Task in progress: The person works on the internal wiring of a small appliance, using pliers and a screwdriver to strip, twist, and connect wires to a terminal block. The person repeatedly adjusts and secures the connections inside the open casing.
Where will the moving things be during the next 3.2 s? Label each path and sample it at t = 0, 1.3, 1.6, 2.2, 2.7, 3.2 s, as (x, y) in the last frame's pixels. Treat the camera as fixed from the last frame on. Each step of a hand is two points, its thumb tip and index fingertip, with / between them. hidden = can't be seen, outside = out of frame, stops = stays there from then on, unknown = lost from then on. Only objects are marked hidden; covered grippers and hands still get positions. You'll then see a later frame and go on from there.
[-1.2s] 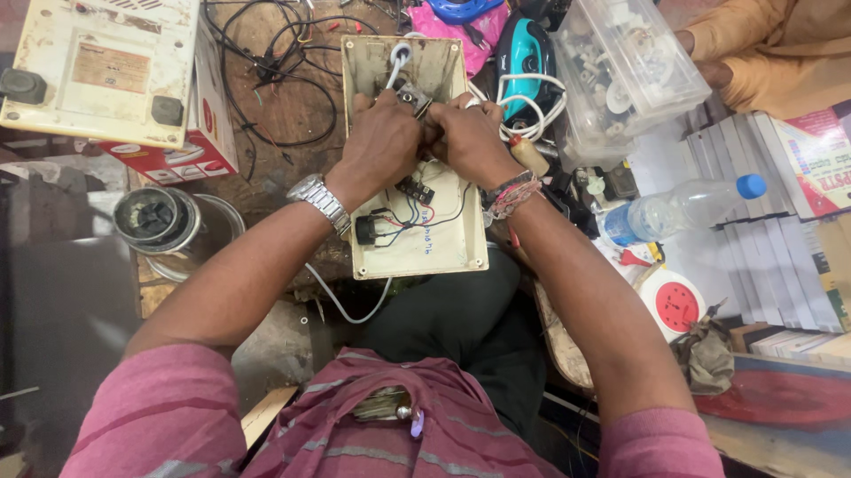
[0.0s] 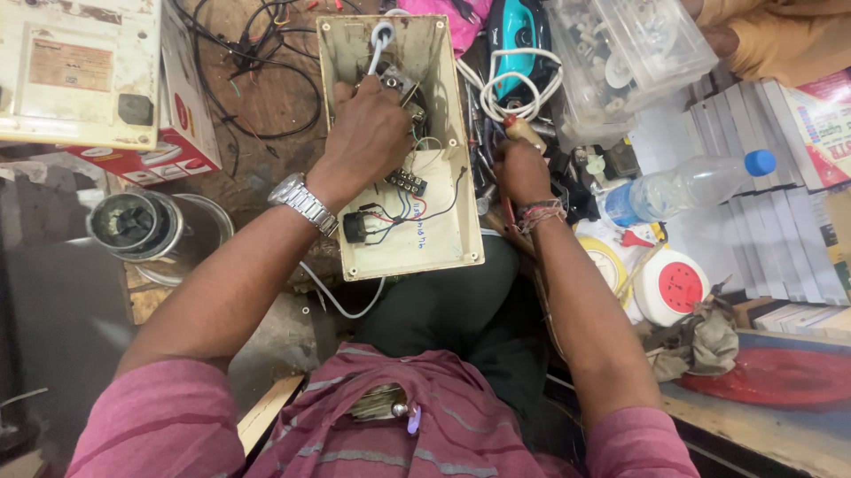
black-handled screwdriver: hidden (477, 51) (463, 44) (433, 46) (447, 38) (434, 102)
right hand: (494, 160)/(492, 151) (473, 58)/outside (457, 52)/outside (438, 55)/outside (426, 51)/outside (428, 114)/(434, 83)

